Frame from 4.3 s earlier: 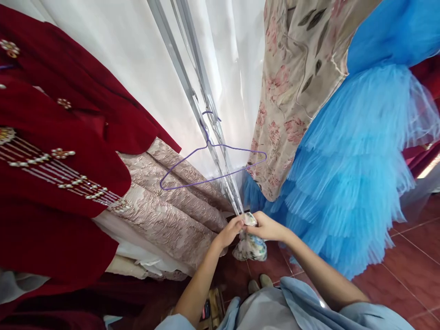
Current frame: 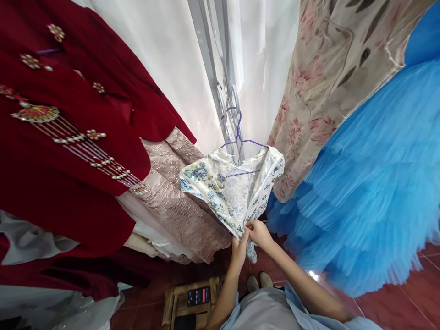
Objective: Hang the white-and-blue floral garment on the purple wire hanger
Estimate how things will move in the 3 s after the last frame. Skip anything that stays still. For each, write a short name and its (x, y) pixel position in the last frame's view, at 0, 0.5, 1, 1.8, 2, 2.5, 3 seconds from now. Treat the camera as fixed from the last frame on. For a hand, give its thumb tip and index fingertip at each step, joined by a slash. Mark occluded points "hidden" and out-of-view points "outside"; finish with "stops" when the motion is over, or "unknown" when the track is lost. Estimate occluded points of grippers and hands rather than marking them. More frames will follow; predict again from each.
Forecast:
white-and-blue floral garment: (234, 191) (236, 198) (240, 192) (242, 195) (249, 203) (246, 194) (231, 195)
left hand: (246, 231)/(244, 225) (234, 233)/(227, 227) (251, 245)/(251, 243) (259, 237)/(258, 236) (235, 193)/(235, 182) (223, 143)/(224, 146) (169, 175)/(187, 173)
right hand: (246, 229)/(246, 231) (250, 234)/(255, 241) (249, 240)/(252, 251) (241, 146)/(241, 153) (245, 155)/(245, 160) (241, 182)/(244, 187) (239, 218)/(238, 217)

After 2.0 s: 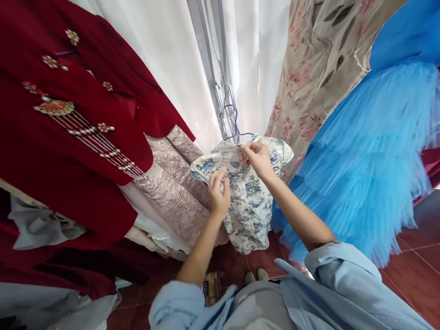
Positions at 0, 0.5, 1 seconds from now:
white-and-blue floral garment: (244, 191) (241, 183) (228, 187)
left hand: (231, 182)/(231, 173) (220, 136)/(221, 139) (171, 166)/(187, 166)
right hand: (240, 147)/(240, 152) (237, 174)/(240, 179) (235, 209)/(235, 208)

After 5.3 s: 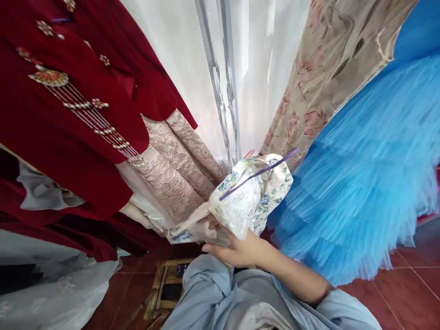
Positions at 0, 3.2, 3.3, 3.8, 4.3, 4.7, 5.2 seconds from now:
white-and-blue floral garment: (244, 200) (220, 179) (223, 180) (229, 180) (227, 178) (221, 182) (221, 182)
right hand: (205, 257)/(203, 231) (230, 200)/(231, 200) (234, 213)/(237, 214) (230, 217)/(233, 221) (228, 213)/(228, 221) (219, 158)/(220, 166) (218, 121)/(219, 133)

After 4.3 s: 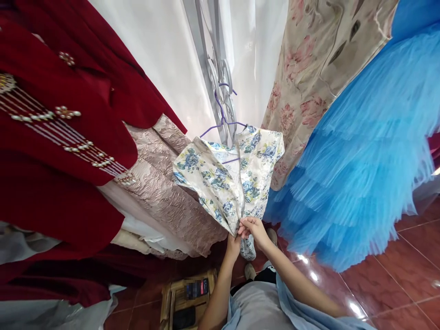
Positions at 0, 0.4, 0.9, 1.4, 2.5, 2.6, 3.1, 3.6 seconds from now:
white-and-blue floral garment: (230, 180) (227, 185) (228, 185) (238, 184) (230, 180) (236, 180) (258, 175) (269, 192)
left hand: (243, 229)/(242, 224) (238, 230)/(237, 224) (242, 229)/(242, 223) (193, 168)/(188, 156) unknown
right hand: (240, 217)/(241, 225) (226, 158)/(228, 167) (222, 117)/(224, 131) (227, 133)/(228, 143) (234, 201)/(235, 205) (229, 200)/(230, 195) (224, 205)/(219, 193) (266, 215)/(271, 218)

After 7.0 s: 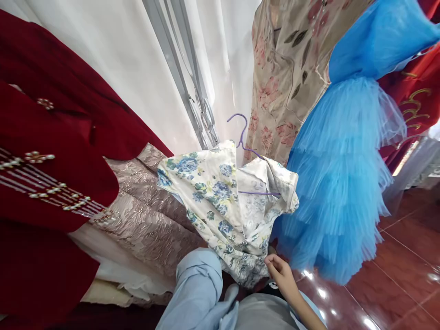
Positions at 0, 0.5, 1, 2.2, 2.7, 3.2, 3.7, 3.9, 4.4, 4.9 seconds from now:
white-and-blue floral garment: (225, 209) (210, 210) (225, 206) (222, 201) (223, 196) (226, 202) (234, 208) (232, 201) (217, 198) (231, 200)
right hand: (265, 259)/(266, 267) (256, 217)/(261, 209) (267, 176)/(271, 175) (236, 235)/(238, 238) (239, 242)/(245, 252) (215, 154)/(222, 161) (224, 163)/(227, 168) (222, 169)/(225, 172) (239, 241)/(241, 245) (230, 235)/(228, 222)

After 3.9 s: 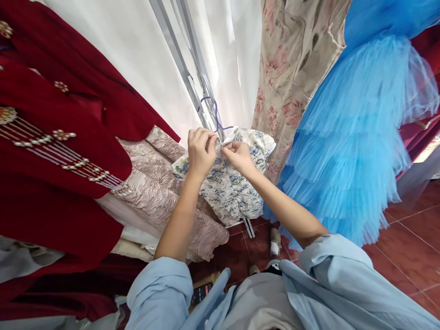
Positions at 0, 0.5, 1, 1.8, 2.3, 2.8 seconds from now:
white-and-blue floral garment: (230, 180) (220, 179) (232, 181) (255, 224) (244, 201) (223, 179)
right hand: (221, 149)/(224, 153) (239, 218)/(241, 222) (230, 211)/(229, 201) (268, 185)/(277, 189) (246, 150)/(248, 152) (254, 140)/(254, 142)

